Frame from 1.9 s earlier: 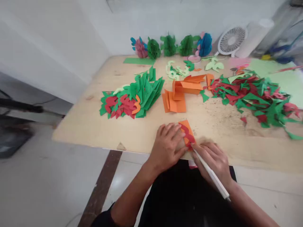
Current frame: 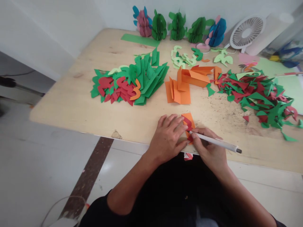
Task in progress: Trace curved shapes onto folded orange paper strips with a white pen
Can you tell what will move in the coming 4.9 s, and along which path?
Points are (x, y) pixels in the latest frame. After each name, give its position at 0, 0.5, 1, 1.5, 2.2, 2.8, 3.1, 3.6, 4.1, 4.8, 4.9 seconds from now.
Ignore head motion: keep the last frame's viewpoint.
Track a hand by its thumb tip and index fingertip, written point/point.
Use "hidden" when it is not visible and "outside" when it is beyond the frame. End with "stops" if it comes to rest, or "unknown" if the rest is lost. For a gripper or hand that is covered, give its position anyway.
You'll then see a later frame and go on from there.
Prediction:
white pen: (215, 141) (220, 140) (215, 139) (217, 142) (220, 144) (222, 146) (222, 147) (221, 148) (219, 148) (213, 152) (211, 153)
right hand: (193, 134)/(191, 135) (195, 133)/(193, 132) (193, 133)/(191, 134) (195, 134)/(193, 134) (196, 135)/(195, 136) (197, 137)/(196, 138) (198, 137)/(196, 138) (197, 139)/(195, 140) (194, 140)/(193, 143) (196, 138)/(190, 132) (195, 139)/(190, 132)

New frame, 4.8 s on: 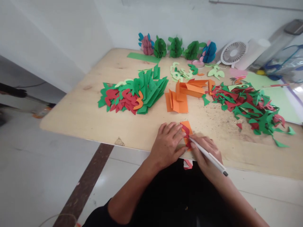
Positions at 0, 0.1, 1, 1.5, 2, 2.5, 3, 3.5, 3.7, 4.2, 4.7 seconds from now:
white pen: (209, 156) (208, 158) (205, 161) (205, 162) (207, 137) (203, 135) (203, 135) (204, 135) (204, 135) (206, 138) (209, 141)
left hand: (187, 146)/(186, 136) (187, 147)/(186, 136) (177, 151)/(184, 136) (175, 151)/(182, 137) (175, 149)/(183, 135) stops
right hand: (193, 144)/(188, 138) (193, 145)/(187, 138) (192, 145)/(187, 139) (191, 144)/(187, 139) (187, 132)/(184, 130) (185, 130)/(182, 129) (185, 129)/(182, 129) (185, 130)/(182, 129) (186, 130)/(183, 130) (187, 131)/(184, 132) (190, 133)/(187, 134)

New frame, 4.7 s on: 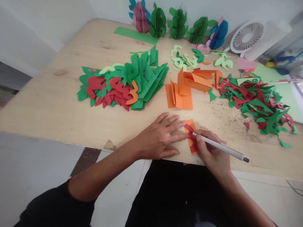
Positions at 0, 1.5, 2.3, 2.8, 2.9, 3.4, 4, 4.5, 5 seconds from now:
white pen: (220, 147) (220, 147) (220, 145) (221, 145) (222, 145) (222, 144) (223, 144) (220, 144) (227, 144)
right hand: (197, 136)/(193, 137) (195, 138)/(192, 136) (195, 137)/(191, 136) (196, 136)/(193, 137) (197, 136)/(193, 137) (197, 135)/(194, 135) (197, 136)/(193, 134) (196, 136)/(192, 136) (204, 134)/(199, 130)

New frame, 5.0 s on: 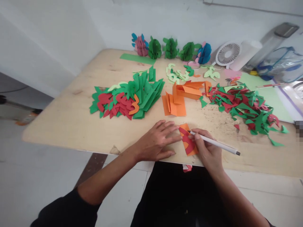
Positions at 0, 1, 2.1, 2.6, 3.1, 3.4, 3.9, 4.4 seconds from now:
white pen: (214, 143) (213, 144) (216, 156) (229, 171) (234, 165) (232, 163) (230, 163) (230, 164)
red curved paper template: (187, 140) (189, 141) (195, 152) (202, 150) (209, 148) (208, 147) (206, 147) (206, 147)
folded orange paper strip: (188, 139) (193, 143) (196, 144) (198, 143) (199, 146) (197, 146) (193, 145) (190, 142)
left hand: (174, 154)/(182, 140) (189, 154)/(186, 147) (190, 152)/(189, 158) (200, 159)/(197, 161) (192, 155)/(191, 151) (193, 157)/(193, 152) (192, 155)/(189, 156) (188, 150)/(186, 156)
right hand: (195, 135)/(191, 132) (198, 135)/(193, 130) (203, 143)/(199, 134) (207, 153)/(204, 146) (214, 146)/(213, 141) (213, 146)/(211, 140) (211, 147)/(210, 139) (210, 147)/(209, 141)

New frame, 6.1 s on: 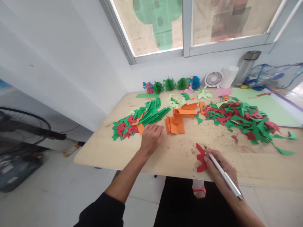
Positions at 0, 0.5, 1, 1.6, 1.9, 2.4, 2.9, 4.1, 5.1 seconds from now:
white pen: (224, 174) (224, 175) (224, 174) (225, 174) (225, 174) (224, 172) (204, 162) (186, 159) (185, 158)
red curved paper template: (201, 158) (202, 159) (202, 159) (203, 158) (202, 158) (201, 158) (186, 152) (180, 149) (179, 149)
folded orange paper strip: (168, 125) (165, 129) (166, 147) (177, 160) (174, 155) (181, 152) (180, 151) stops
left hand: (160, 130)/(163, 130) (162, 130)/(164, 134) (162, 150)/(162, 149) (175, 152)/(174, 140) (173, 165)/(173, 154) (183, 167)/(183, 159) (178, 162)/(181, 160) (177, 160)/(182, 156) (177, 161)/(182, 156)
right hand: (205, 157)/(204, 153) (205, 158)/(204, 153) (205, 157)/(204, 153) (206, 157)/(205, 154) (205, 157)/(204, 153) (204, 157)/(205, 152) (189, 150)/(188, 146) (183, 147)/(180, 145) (181, 146)/(179, 145)

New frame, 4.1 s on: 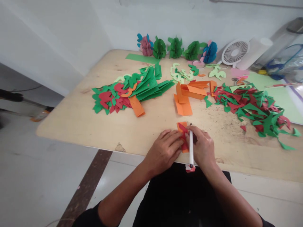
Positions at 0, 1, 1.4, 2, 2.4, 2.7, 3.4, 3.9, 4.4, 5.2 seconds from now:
white pen: (191, 146) (189, 145) (190, 144) (198, 153) (196, 153) (196, 154) (196, 155) (196, 155) (195, 156) (194, 156)
right hand: (189, 133)/(185, 130) (187, 132)/(184, 129) (188, 132)/(185, 129) (191, 142)/(187, 136) (190, 143)/(186, 138) stops

